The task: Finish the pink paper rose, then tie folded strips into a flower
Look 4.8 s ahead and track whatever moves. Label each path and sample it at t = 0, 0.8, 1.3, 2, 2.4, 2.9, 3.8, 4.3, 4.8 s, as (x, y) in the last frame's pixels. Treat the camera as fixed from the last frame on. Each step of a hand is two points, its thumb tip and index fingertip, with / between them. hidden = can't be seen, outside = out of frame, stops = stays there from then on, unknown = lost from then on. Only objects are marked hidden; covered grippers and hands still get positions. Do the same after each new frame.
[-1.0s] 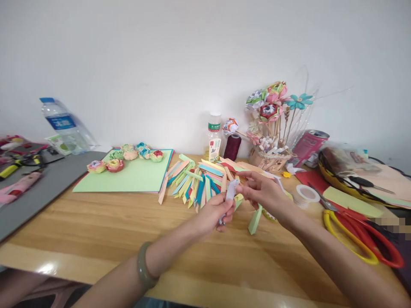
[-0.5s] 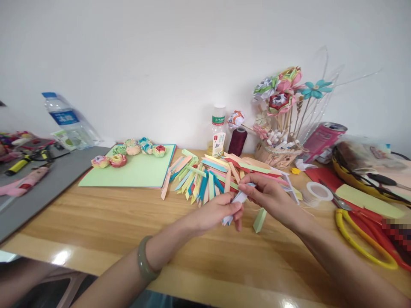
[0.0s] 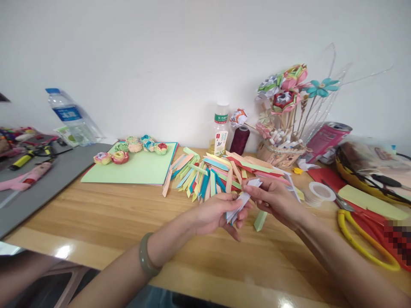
bundle of lavender and blue folded paper strips: (243, 201) (241, 195) (236, 191) (230, 187) (236, 194) (241, 201) (243, 203) (230, 186) (238, 191)
left hand: (247, 200)/(249, 209) (238, 200)/(238, 213) unknown
right hand: (242, 187)/(245, 195) (240, 190)/(246, 201) (242, 190)/(248, 190) (238, 193)/(239, 198) (240, 194)/(239, 187) (247, 194)/(240, 194) (248, 190)/(243, 191) (251, 190)/(254, 198) (236, 195)/(246, 210)

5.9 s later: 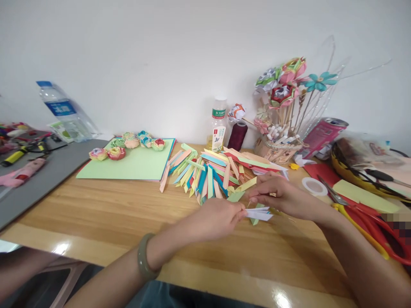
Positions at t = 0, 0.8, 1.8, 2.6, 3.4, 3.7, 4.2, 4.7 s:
bundle of lavender and blue folded paper strips: (252, 213) (239, 192) (229, 183) (235, 199) (236, 189) (237, 191) (237, 191) (232, 192)
left hand: (246, 214)/(240, 222) (239, 187)/(238, 204) (226, 174)/(228, 193) (236, 201)/(231, 205) (237, 183)/(236, 190) (236, 182)/(235, 188) (235, 183)/(235, 184) (231, 184)/(231, 188)
right hand: (249, 199)/(246, 205) (245, 199)/(239, 199) (243, 199)/(233, 199) (247, 196)/(242, 200) (240, 188)/(236, 194) (241, 189)/(237, 195) (243, 194)/(243, 200) (245, 198)/(239, 193)

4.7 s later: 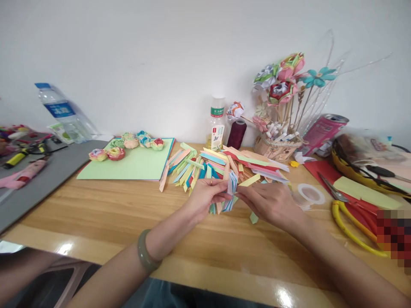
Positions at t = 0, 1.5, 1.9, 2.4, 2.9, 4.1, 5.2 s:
bundle of lavender and blue folded paper strips: (231, 190) (240, 232) (240, 231) (241, 226) (241, 228) (242, 227) (238, 223)
thin pale thread: hidden hidden hidden (250, 216) (244, 218) hidden (241, 219)
left hand: (229, 183)/(229, 186) (244, 227)/(240, 222) (245, 228)/(241, 226) (244, 229)/(243, 227) (245, 230)/(238, 224) (238, 227)/(238, 223) (237, 220)/(237, 223)

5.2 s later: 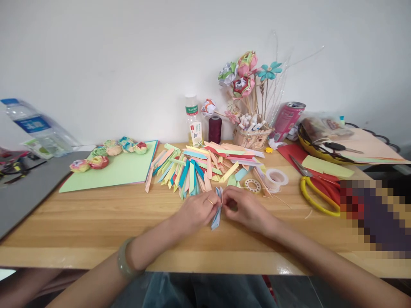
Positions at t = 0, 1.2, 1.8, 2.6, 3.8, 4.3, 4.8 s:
bundle of lavender and blue folded paper strips: (218, 208) (217, 206) (218, 206) (213, 203) (214, 197) stops
thin pale thread: (221, 204) (219, 205) (219, 202) (221, 202) (216, 193) (217, 193) (221, 196)
left hand: (217, 205)/(217, 208) (214, 203)/(217, 205) (213, 203)/(218, 203) (208, 198)/(209, 205) (216, 201)/(216, 194) (220, 204)/(216, 198) (220, 203)/(216, 198)
right hand: (228, 206)/(224, 209) (228, 208)/(225, 212) (225, 207)/(219, 208) (231, 210)/(227, 214) (220, 194)/(218, 198) (219, 193)/(217, 195) (220, 193)/(222, 196)

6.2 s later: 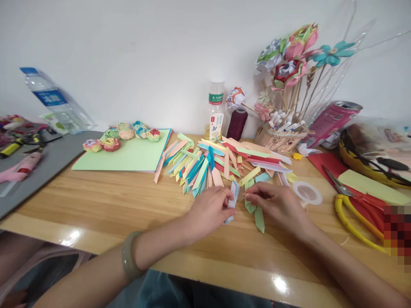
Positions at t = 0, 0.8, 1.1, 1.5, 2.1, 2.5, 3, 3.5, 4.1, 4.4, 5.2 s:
bundle of lavender and blue folded paper strips: (232, 201) (231, 205) (233, 202) (234, 195) (242, 195) (228, 183) (226, 180) (234, 194) (237, 200) (237, 202) (236, 199)
thin pale thread: (241, 198) (239, 199) (238, 200) (237, 201) (246, 218) (239, 196) (241, 193) hidden hidden hidden (247, 215)
left hand: (233, 210)/(233, 203) (236, 213)/(230, 203) (232, 207)/(230, 202) (225, 198)/(227, 198) (238, 202)/(234, 215) (234, 190)/(236, 194) (231, 186)/(234, 189) (241, 202)/(244, 207) (248, 205)/(247, 214) (246, 205)/(245, 216) (246, 204)/(243, 213)
right hand: (248, 194)/(247, 199) (238, 203)/(226, 193) (240, 200)/(234, 198) (242, 199)/(235, 186) (244, 194)/(238, 174) (246, 203)/(241, 210) (254, 199)/(259, 212) (249, 197)/(236, 173) (243, 191)/(239, 166) (243, 198)/(235, 172) (253, 181)/(241, 172)

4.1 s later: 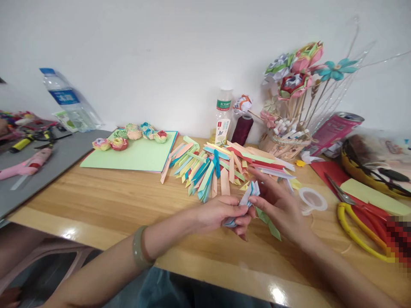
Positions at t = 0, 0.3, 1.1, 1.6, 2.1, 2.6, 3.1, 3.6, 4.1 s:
bundle of lavender and blue folded paper strips: (244, 203) (244, 205) (242, 202) (249, 209) (235, 191) (229, 184) (265, 232) (250, 203) (243, 192)
thin pale thread: hidden hidden (253, 217) (262, 227) (250, 199) (276, 195) (261, 217) (246, 215) (255, 206)
left hand: (255, 207)/(253, 217) (253, 208)/(251, 219) (253, 207)/(249, 216) (254, 217)/(253, 228) (239, 195)/(245, 203) (235, 187)/(238, 195) (261, 234)/(263, 250) (255, 215)/(253, 220) (245, 194)/(250, 206)
right hand: (249, 194)/(245, 170) (250, 201)/(243, 176) (259, 186)/(247, 176) (253, 206)/(240, 204) (261, 200)/(249, 200) (301, 199)/(294, 212) (254, 190)/(257, 198) (258, 241)/(253, 254) (275, 194)/(275, 217)

